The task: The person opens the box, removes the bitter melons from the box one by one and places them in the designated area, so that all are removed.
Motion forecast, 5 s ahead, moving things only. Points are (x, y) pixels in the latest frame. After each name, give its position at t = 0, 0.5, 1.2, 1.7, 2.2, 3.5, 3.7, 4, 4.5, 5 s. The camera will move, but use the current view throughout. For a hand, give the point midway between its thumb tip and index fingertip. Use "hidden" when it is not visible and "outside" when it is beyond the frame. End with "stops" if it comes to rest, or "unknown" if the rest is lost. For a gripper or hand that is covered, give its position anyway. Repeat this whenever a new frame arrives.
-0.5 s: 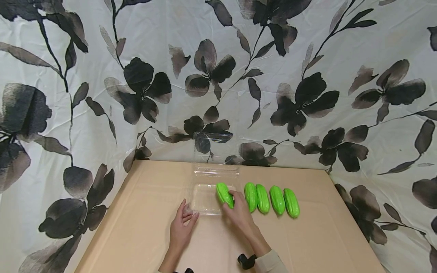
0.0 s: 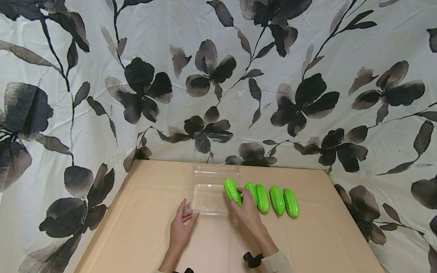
green bitter melon: (233, 192) (241, 192) (251, 192) (258, 191) (260, 192) (265, 191) (269, 190) (277, 189) (287, 188) (296, 191)
right hand: (234, 196) (242, 196) (254, 196) (260, 196) (262, 196) (269, 195) (272, 195) (280, 194) (290, 194) (300, 196)

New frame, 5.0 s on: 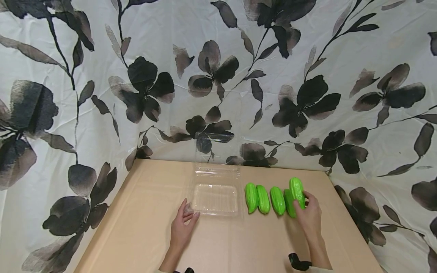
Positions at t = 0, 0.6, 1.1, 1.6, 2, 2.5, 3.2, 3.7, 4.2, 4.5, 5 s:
green bitter melon: (297, 193) (305, 195) (306, 200) stops
right hand: (301, 197) (309, 202) (310, 205) (310, 208) (310, 209) (309, 211) (309, 210) (309, 209) (308, 206) (308, 205) (305, 202)

